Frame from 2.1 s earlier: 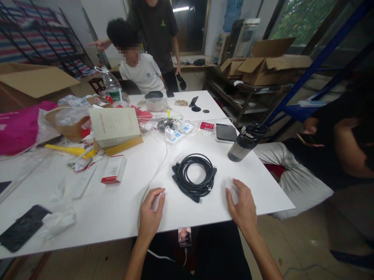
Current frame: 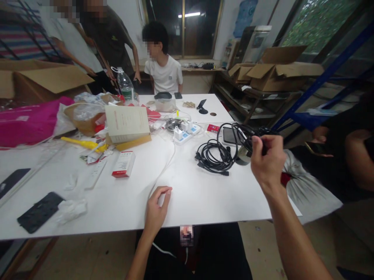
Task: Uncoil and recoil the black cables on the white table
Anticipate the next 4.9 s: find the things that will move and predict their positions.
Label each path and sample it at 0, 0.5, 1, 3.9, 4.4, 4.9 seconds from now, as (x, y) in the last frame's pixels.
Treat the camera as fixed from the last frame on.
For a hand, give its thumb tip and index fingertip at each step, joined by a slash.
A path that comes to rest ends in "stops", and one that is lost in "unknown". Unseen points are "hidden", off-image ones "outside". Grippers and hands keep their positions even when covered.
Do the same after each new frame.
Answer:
black cable: (233, 140) (229, 179) (225, 179) outside (205, 199) (213, 207)
left hand: (170, 192)/(171, 191) (176, 196)/(178, 194) (182, 190)/(182, 185) (271, 256)/(267, 227) (107, 215)/(112, 214) unknown
right hand: (253, 138)/(256, 140) (236, 178)/(240, 178) (210, 192)/(216, 195) unknown

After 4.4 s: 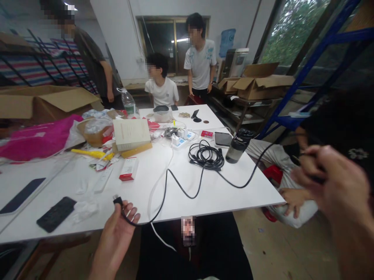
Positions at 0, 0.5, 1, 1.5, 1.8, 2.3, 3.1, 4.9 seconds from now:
black cable: (199, 187) (208, 197) (198, 202) (199, 191) (192, 191) (192, 191) (192, 187) (191, 186)

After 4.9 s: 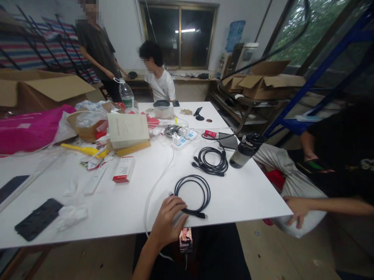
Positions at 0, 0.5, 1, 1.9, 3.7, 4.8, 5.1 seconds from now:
black cable: hidden hidden (261, 181) (224, 177) (213, 206) (194, 186) (195, 185)
left hand: (186, 214)/(189, 209) (202, 199)/(202, 184) (196, 201)/(198, 195) (168, 236)/(170, 234) (126, 217)/(134, 203) (183, 185)/(179, 177) (184, 188)/(179, 175)

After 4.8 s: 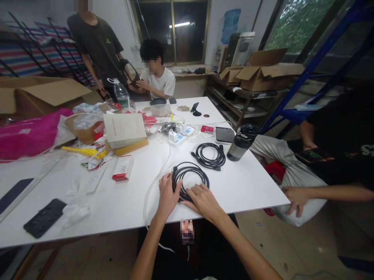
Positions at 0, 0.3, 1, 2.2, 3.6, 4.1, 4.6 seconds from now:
black cable: (209, 156) (209, 156) (209, 156) (209, 156) (210, 151) (237, 101) hidden
left hand: (180, 180)/(176, 173) (181, 183)/(176, 171) (177, 187)/(178, 172) (186, 188)/(185, 178) (176, 182)/(178, 180) (176, 181)/(178, 180) (191, 183)/(192, 171)
right hand: (182, 203)/(188, 194) (174, 209)/(184, 190) (200, 206)/(189, 199) (220, 186)/(216, 174) (203, 158)/(207, 160) (252, 83)/(247, 99) unknown

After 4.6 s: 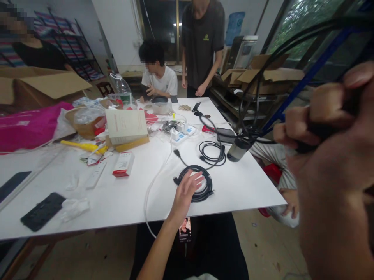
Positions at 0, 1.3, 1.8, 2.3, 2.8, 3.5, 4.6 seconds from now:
black cable: hidden (204, 191) (197, 180) stops
left hand: (194, 180)/(194, 169) (165, 189)/(173, 177) (174, 173)/(178, 184) (187, 179)/(181, 171) (190, 189)/(195, 185) (189, 187)/(189, 186) (181, 181)/(183, 177)

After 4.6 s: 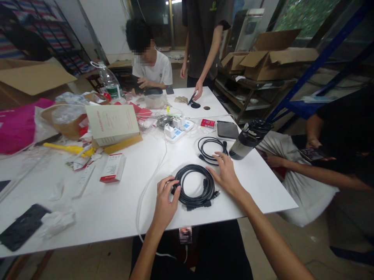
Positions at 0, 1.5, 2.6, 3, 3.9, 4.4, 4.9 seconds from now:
black cable: (212, 150) (228, 180) (234, 249) (209, 228) (271, 256) (245, 215) (235, 234)
left hand: (178, 188)/(180, 183) (187, 208)/(188, 195) (79, 242)/(106, 216) (198, 247)/(204, 219) (180, 238)/(187, 232) outside/(244, 255) unknown
right hand: (209, 168)/(210, 157) (246, 194)/(242, 202) outside (261, 244)/(240, 232) unknown

